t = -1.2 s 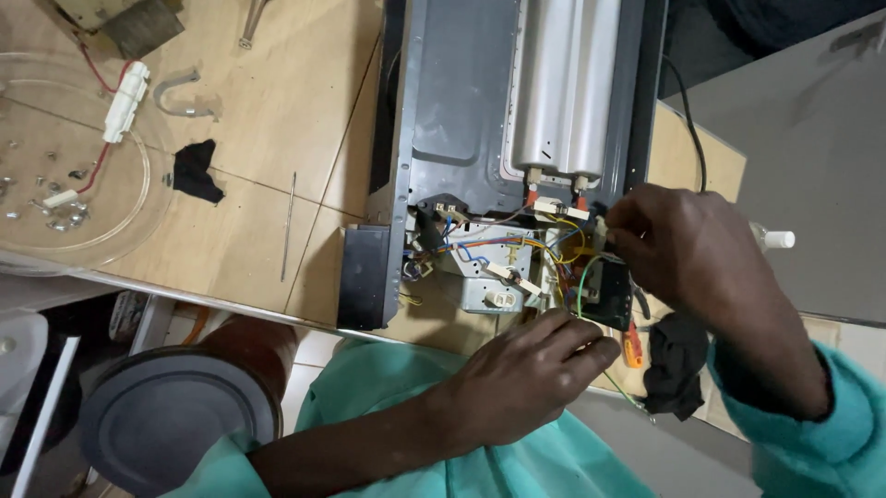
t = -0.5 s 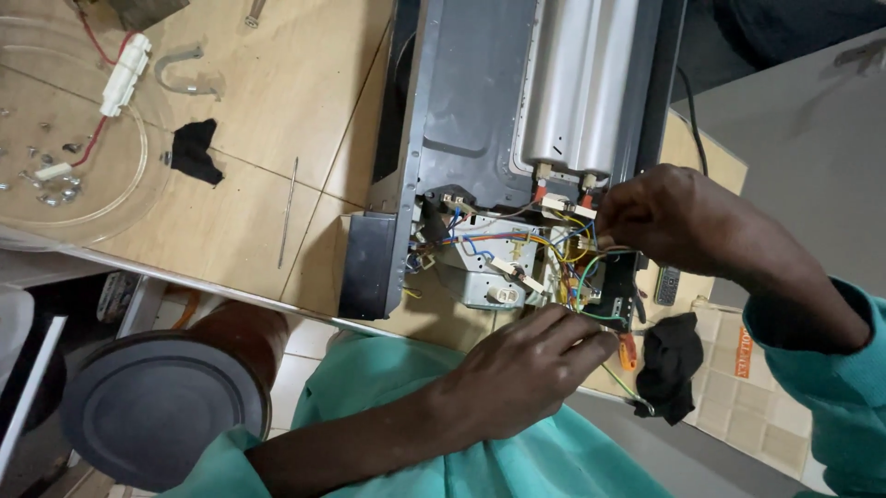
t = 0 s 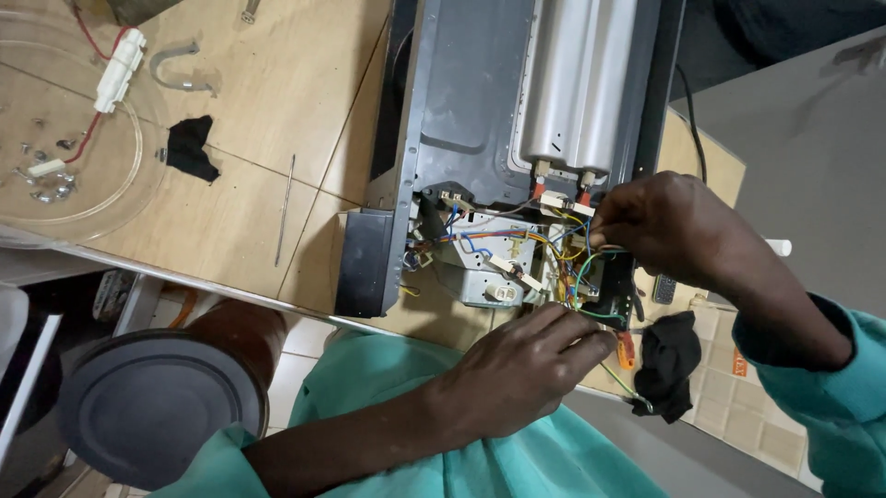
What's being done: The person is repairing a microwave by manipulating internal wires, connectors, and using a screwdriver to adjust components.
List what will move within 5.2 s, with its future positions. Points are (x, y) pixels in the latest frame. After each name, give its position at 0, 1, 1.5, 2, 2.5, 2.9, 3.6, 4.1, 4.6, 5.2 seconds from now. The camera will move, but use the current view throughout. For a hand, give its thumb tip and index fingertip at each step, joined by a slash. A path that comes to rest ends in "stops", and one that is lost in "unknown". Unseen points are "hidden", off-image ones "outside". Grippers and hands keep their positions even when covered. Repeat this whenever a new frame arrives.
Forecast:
green-yellow ground wire: (602, 364) (593, 357) (585, 315) (559, 290) (561, 307) (612, 324) (611, 321) (589, 318) stops
left hand: (562, 350)/(612, 339) (549, 346)/(604, 336) (562, 339)/(605, 320) (563, 304)/(572, 290) (555, 305)/(579, 294) (606, 313)/(633, 303) (641, 329)/(638, 309) (599, 322)/(609, 311) (606, 323)/(607, 316) (609, 323)/(606, 316)
right hand: (594, 234)/(602, 238) (601, 230)/(609, 233) (593, 239)/(602, 239) (606, 237)/(602, 247) (643, 215)/(659, 226) (697, 304)/(725, 323) (659, 345)/(678, 360) (644, 361)/(661, 376) (594, 376)/(606, 392) (608, 357)/(622, 364)

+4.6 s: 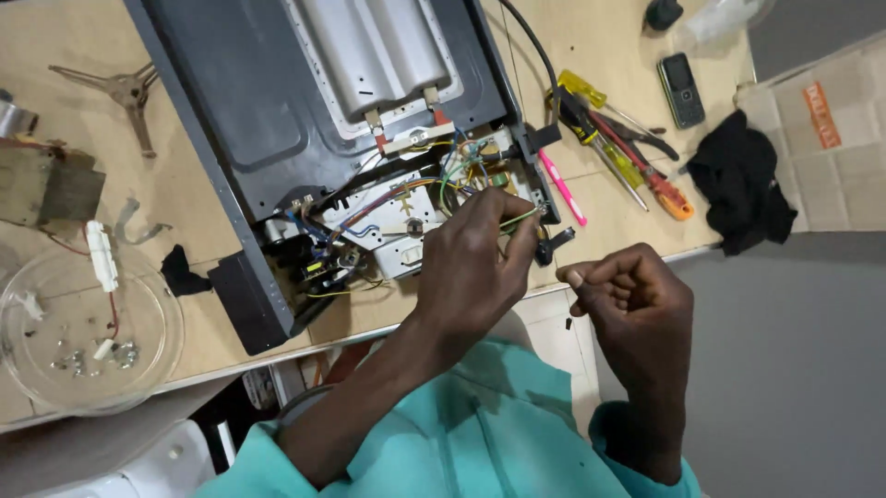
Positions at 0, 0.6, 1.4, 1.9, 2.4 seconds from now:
green-yellow ground wire: (509, 221) (513, 221) (474, 188) (492, 210) (508, 206)
left hand: (529, 223)/(528, 216) (534, 221)/(529, 216) (449, 177)/(447, 172) (517, 201)/(515, 211) (529, 203)/(531, 198)
right hand: (568, 274)/(588, 283) (570, 248)/(591, 247) (523, 267)/(512, 229) (532, 274)/(515, 251) (543, 267)/(529, 256)

